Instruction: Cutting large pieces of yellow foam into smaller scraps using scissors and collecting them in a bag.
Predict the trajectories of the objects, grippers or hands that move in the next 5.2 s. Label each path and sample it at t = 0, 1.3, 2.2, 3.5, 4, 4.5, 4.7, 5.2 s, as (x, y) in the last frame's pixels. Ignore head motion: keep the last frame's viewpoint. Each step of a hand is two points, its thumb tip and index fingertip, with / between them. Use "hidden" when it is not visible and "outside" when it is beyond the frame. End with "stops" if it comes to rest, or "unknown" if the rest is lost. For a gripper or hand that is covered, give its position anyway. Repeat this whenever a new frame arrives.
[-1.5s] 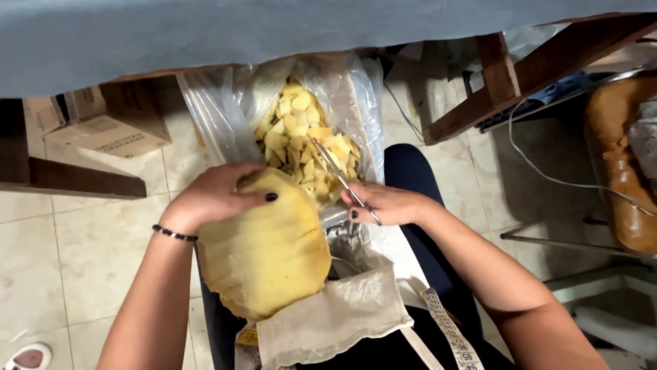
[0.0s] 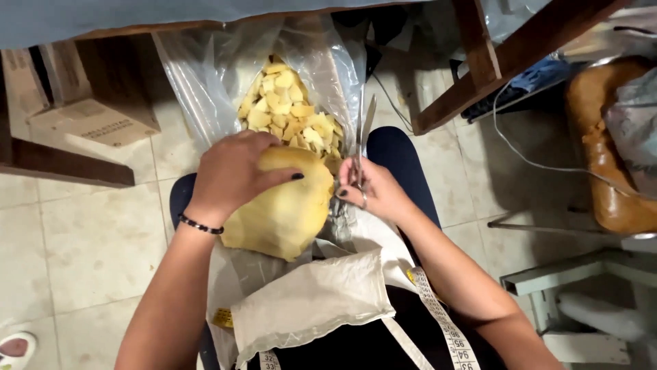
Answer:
large rounded yellow foam piece: (279, 206) (250, 202) (251, 207) (263, 213) (256, 210) (250, 204) (249, 220) (248, 204)
metal scissors: (357, 164) (323, 178) (326, 182) (323, 179) (318, 177) (313, 177) (319, 185) (313, 184)
small yellow foam strip: hidden hidden hidden (297, 172) (293, 163) (290, 160) (278, 158) (295, 144)
left hand: (298, 175)/(278, 149) (259, 164)/(262, 147) (264, 169)/(265, 162) (274, 173)/(275, 165) (269, 170)/(273, 155) (264, 165)/(263, 139) (271, 165)/(269, 139) (296, 137)/(296, 143)
right hand: (336, 194)/(340, 177) (312, 220)/(326, 180) (319, 219)/(321, 180) (325, 210)/(341, 188) (342, 212)/(330, 184) (328, 216)/(338, 200) (320, 212)/(342, 193) (316, 225)/(336, 206)

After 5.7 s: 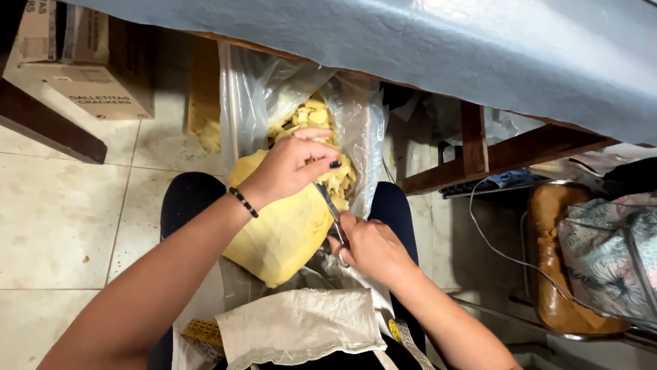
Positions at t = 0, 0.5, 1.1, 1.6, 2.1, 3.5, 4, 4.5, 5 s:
large rounded yellow foam piece: (279, 226) (279, 226) (279, 226) (279, 226) (279, 226) (279, 226) (279, 226) (289, 226) (290, 190)
metal scissors: (333, 214) (331, 248) (353, 207) (338, 156) (339, 167) (335, 174) (347, 174) (385, 222) (376, 219)
small yellow foam strip: (323, 164) (339, 99) (318, 164) (317, 131) (308, 128) (308, 133) hidden hidden hidden
left hand: (331, 161)/(336, 162) (329, 80)/(326, 82) (318, 176)/(312, 158) (317, 141)/(312, 123) (309, 135)/(308, 120) (305, 141)/(303, 127) (298, 134)/(288, 119) (302, 199)/(290, 165) (248, 205)/(227, 184)
right hand: (333, 250)/(348, 237) (331, 262)/(336, 247) (350, 242)/(358, 229) (329, 184)/(343, 182) (335, 193)/(341, 185) (330, 202)/(340, 190) (341, 196)/(346, 202) (369, 243)/(363, 236) (349, 243)/(352, 217)

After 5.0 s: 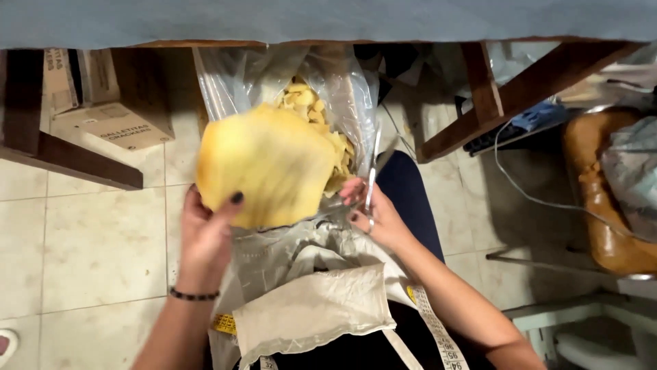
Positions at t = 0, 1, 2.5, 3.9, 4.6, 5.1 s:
large rounded yellow foam piece: (265, 168) (244, 183) (231, 181) (249, 186) (250, 182) (230, 185)
metal scissors: (371, 183) (318, 202) (327, 184) (322, 184) (318, 180) (333, 179)
left hand: (237, 191)/(217, 176) (259, 212)/(249, 193) (262, 210)/(243, 194) (266, 222)/(245, 194) (265, 218)/(248, 196) (261, 218)/(235, 196)
right hand: (347, 211)/(348, 186) (313, 238)/(312, 223) (318, 209)/(325, 204) (316, 217)/(333, 211) (315, 210)/(328, 209) (345, 196)/(335, 213)

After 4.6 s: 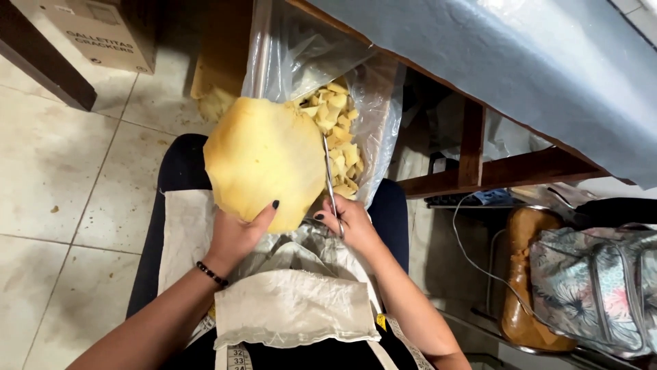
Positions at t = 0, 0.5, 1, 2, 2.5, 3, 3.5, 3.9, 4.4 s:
large rounded yellow foam piece: (265, 162) (246, 157) (334, 191) (323, 245) (321, 207) (284, 201) (278, 182) (278, 186) (273, 192)
metal scissors: (330, 185) (350, 190) (403, 195) (412, 212) (387, 196) (363, 187) (334, 213) (324, 204) (323, 205)
left hand: (277, 206)/(265, 177) (274, 204)/(252, 171) (318, 190)/(349, 189) (356, 244)/(365, 199) (321, 173)/(305, 142) (330, 177)/(337, 135) (294, 150)/(298, 121) (298, 158)/(305, 124) (299, 164)/(304, 135)
right hand: (317, 213)/(328, 217) (360, 212)/(336, 223) (405, 222)/(367, 199) (373, 230)/(388, 191) (351, 215)/(359, 197) (335, 219)/(340, 198) (317, 253)/(335, 227) (312, 240)/(333, 224) (307, 241)/(326, 219)

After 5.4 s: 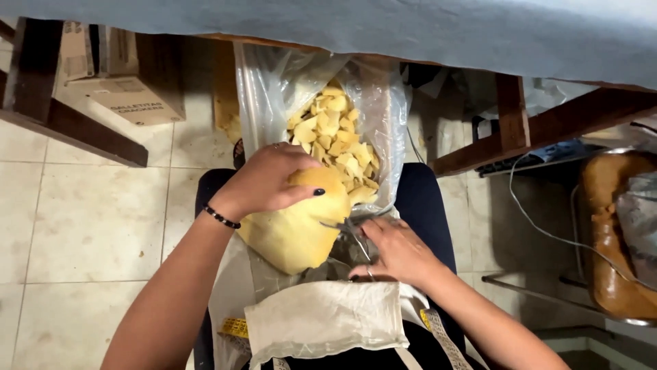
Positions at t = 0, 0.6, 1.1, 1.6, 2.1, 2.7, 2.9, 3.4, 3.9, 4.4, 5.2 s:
large rounded yellow foam piece: (296, 221) (291, 219) (292, 220) (294, 223) (293, 226) (295, 230) (294, 230) (297, 236) (298, 237) (302, 217) (267, 201)
metal scissors: (351, 228) (342, 223) (341, 222) (342, 220) (341, 219) (341, 230) (344, 225) (342, 219) (340, 213) (365, 197) (443, 179)
small yellow foam strip: hidden hidden hidden hidden (338, 201) (338, 203) (339, 203) (341, 204) (345, 198) (376, 189) (382, 211)
left hand: (314, 189)/(320, 170) (304, 187)/(310, 167) (305, 188)/(311, 173) (312, 194)/(317, 174) (312, 198)/(321, 181) (314, 199)/(324, 178) (314, 195)/(318, 176) (318, 203)/(323, 188) (318, 204)/(322, 186) (321, 186)/(320, 164) (372, 199)/(377, 198)
right hand: (350, 274)/(361, 235) (335, 264)/(352, 238) (339, 256)/(355, 243) (335, 247)/(354, 238) (332, 244)/(350, 229) (337, 262)/(348, 234) (343, 258)/(361, 246) (336, 256)/(355, 237) (338, 252)/(356, 231) (359, 240)/(363, 224) (411, 190)/(413, 186)

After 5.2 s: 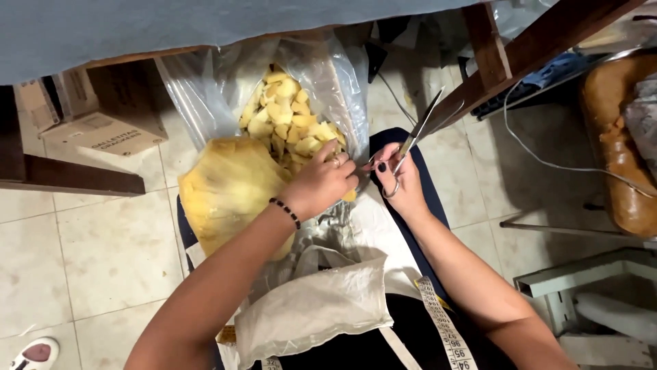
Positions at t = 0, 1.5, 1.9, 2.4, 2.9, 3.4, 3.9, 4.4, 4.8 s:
large rounded yellow foam piece: (234, 195) (234, 195) (234, 195) (234, 195) (234, 195) (234, 195) (248, 208) (264, 238) (276, 240)
metal scissors: (409, 142) (303, 140) (307, 140) (304, 140) (300, 153) (308, 138) (350, 181) (336, 215) (321, 215)
small yellow foam strip: (349, 191) (244, 125) (228, 123) (247, 126) (243, 125) hidden hidden hidden hidden
left hand: (346, 178)/(350, 176) (274, 125)/(267, 108) (258, 126)/(255, 103) (269, 122)/(266, 109) (266, 124)/(264, 112) (265, 110)/(259, 102) (254, 135)/(242, 121) (258, 226)/(254, 181) (277, 221)/(281, 189)
right hand: (377, 162)/(381, 156) (299, 177)/(309, 172) (309, 176)/(320, 178) (303, 179)/(317, 175) (299, 188)/(305, 181) (308, 172)/(318, 176) (340, 210)/(342, 214) (335, 267)/(342, 221) (319, 269)/(330, 214)

